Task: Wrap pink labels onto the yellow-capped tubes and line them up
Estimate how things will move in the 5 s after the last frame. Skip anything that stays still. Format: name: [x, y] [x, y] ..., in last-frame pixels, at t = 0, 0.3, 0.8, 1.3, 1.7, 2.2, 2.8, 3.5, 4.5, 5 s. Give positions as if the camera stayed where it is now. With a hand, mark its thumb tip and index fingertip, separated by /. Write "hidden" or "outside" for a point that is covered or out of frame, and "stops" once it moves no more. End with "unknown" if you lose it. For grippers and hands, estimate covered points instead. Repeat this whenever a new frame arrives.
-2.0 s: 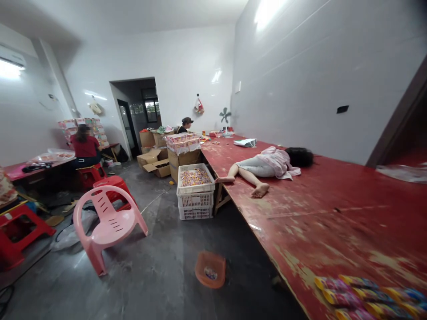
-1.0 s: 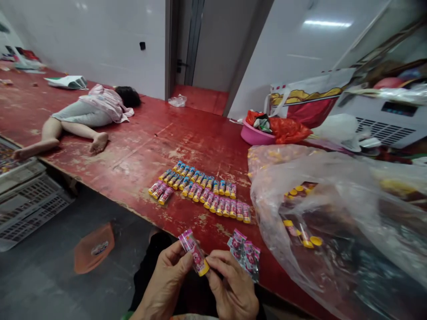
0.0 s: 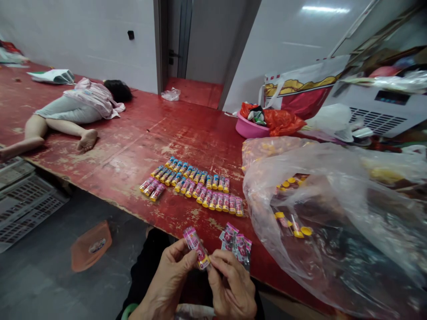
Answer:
yellow-capped tube with pink label: [197, 248] [198, 250] [201, 254] [205, 269] [207, 274] [208, 274] [203, 260] [202, 261] [203, 263] [202, 260]
left hand: [200, 252]/[203, 245] [203, 253]/[205, 241] [205, 258]/[209, 250] [208, 272]/[217, 258] [209, 276]/[218, 260] [210, 278]/[219, 262] [210, 270]/[212, 263] [207, 271]/[208, 268] [209, 272]/[213, 267] [206, 267]/[210, 263]
right hand: [216, 264]/[210, 260] [216, 266]/[212, 260] [219, 273]/[213, 265] [213, 280]/[209, 239] [215, 289]/[211, 248] [214, 290]/[212, 249] [225, 281]/[214, 280] [225, 288]/[218, 283] [226, 286]/[218, 281] [225, 282]/[215, 274]

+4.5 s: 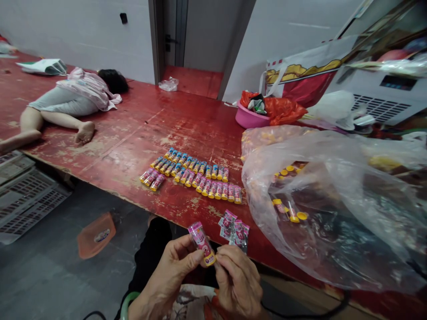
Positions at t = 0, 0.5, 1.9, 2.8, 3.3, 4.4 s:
left hand: [207, 251]/[211, 248] [205, 247]/[208, 244] [206, 251]/[210, 246] [209, 250]/[210, 245] [209, 252]/[207, 247] [203, 250]/[204, 238]
right hand: [223, 265]/[215, 260] [223, 260]/[213, 254] [220, 263]/[216, 254] [221, 260]/[216, 253] [220, 260]/[214, 253] [211, 261]/[208, 269]

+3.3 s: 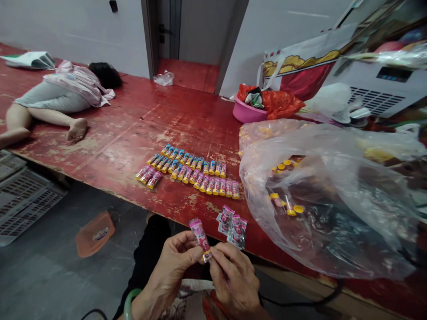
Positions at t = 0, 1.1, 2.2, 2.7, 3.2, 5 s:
yellow-capped tube with pink label: [201, 240] [196, 238] [163, 185] [160, 180] stops
pink label sleeve: hidden hidden hidden [247, 228] [242, 229] [214, 278]
left hand: [206, 249]/[205, 243] [201, 247]/[201, 234] [162, 191]/[158, 188] [161, 189]/[155, 181] [193, 229]/[201, 226] [218, 246]/[223, 258]
right hand: [218, 257]/[212, 250] [209, 257]/[206, 266] [205, 248]/[205, 258] [258, 236]/[250, 236] [252, 229]/[243, 231] [210, 290]/[210, 275]

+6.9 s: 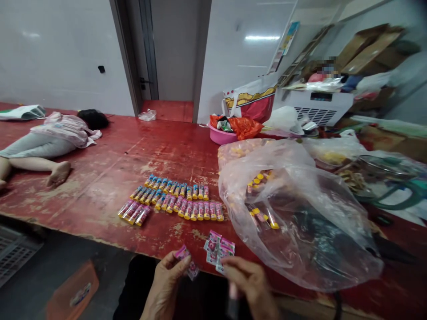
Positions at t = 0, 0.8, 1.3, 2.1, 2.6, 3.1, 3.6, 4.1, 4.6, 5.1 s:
pink label sleeve: [187, 262] [184, 262] [185, 267] [192, 271] [188, 273] [186, 273] [185, 274] [189, 275] [190, 275] [191, 277]
clear yellow-capped tube: [234, 295] [212, 280] [218, 308] [209, 311] [218, 309] [218, 295] [218, 284] [214, 311] [209, 306] [206, 307]
left hand: [189, 256]/[187, 254] [181, 257]/[178, 261] [182, 260]/[181, 264] [192, 275]/[192, 270] [193, 275]/[190, 283] [189, 272]/[187, 277] [191, 273]/[191, 278] [192, 276]/[193, 277] [195, 276]/[197, 278] [197, 278]/[200, 286]
right hand: [229, 264]/[223, 264] [220, 277]/[218, 275] [214, 275]/[210, 283] [204, 276]/[207, 295] [222, 284]/[217, 294] [224, 301]/[223, 293] [220, 283]/[222, 287] [205, 293]/[202, 288] [202, 284]/[198, 288] [204, 276]/[203, 293]

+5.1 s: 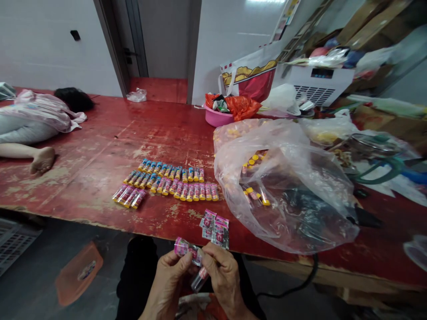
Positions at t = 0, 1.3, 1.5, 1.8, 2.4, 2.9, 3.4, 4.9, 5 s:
pink label sleeve: [187, 252] [179, 248] [180, 248] [181, 247] [182, 251] [187, 258] [192, 262] [180, 256] [180, 256]
clear yellow-capped tube: [202, 276] [211, 262] [211, 262] [211, 265] [211, 259] [212, 288] [214, 287] [207, 273] [206, 277]
left hand: [193, 253]/[195, 258] [183, 248]/[184, 247] [183, 247]/[184, 250] [184, 246]/[186, 250] [185, 247]/[188, 252] [196, 261]/[196, 259] [190, 262]/[182, 250] [182, 248]/[183, 254] [180, 247]/[183, 254]
right hand: [200, 250]/[199, 264] [212, 261]/[214, 258] [213, 261]/[214, 259] [215, 266]/[214, 262] [212, 259]/[212, 257] [200, 265]/[199, 266] [203, 267]/[205, 273] [207, 277]/[210, 271] [208, 284]/[211, 275]

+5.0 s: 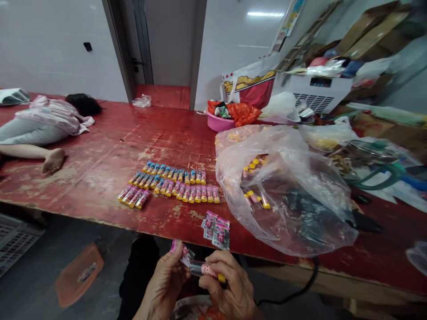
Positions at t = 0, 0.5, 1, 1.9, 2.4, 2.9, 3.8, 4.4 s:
pink label sleeve: [183, 253] [180, 249] [181, 237] [184, 239] [184, 242] [182, 241] [181, 245] [185, 246]
clear yellow-capped tube: [207, 271] [205, 266] [203, 264] [200, 261] [199, 264] [199, 261] [193, 257] [189, 252]
left hand: [183, 244]/[185, 253] [182, 247]/[186, 253] [188, 251]/[189, 252] [185, 248]/[190, 247] [187, 251]/[189, 257] [189, 251]/[192, 247] [189, 251]/[190, 246] [193, 262]/[201, 255]
right hand: [209, 277]/[212, 270] [204, 268]/[209, 262] unknown

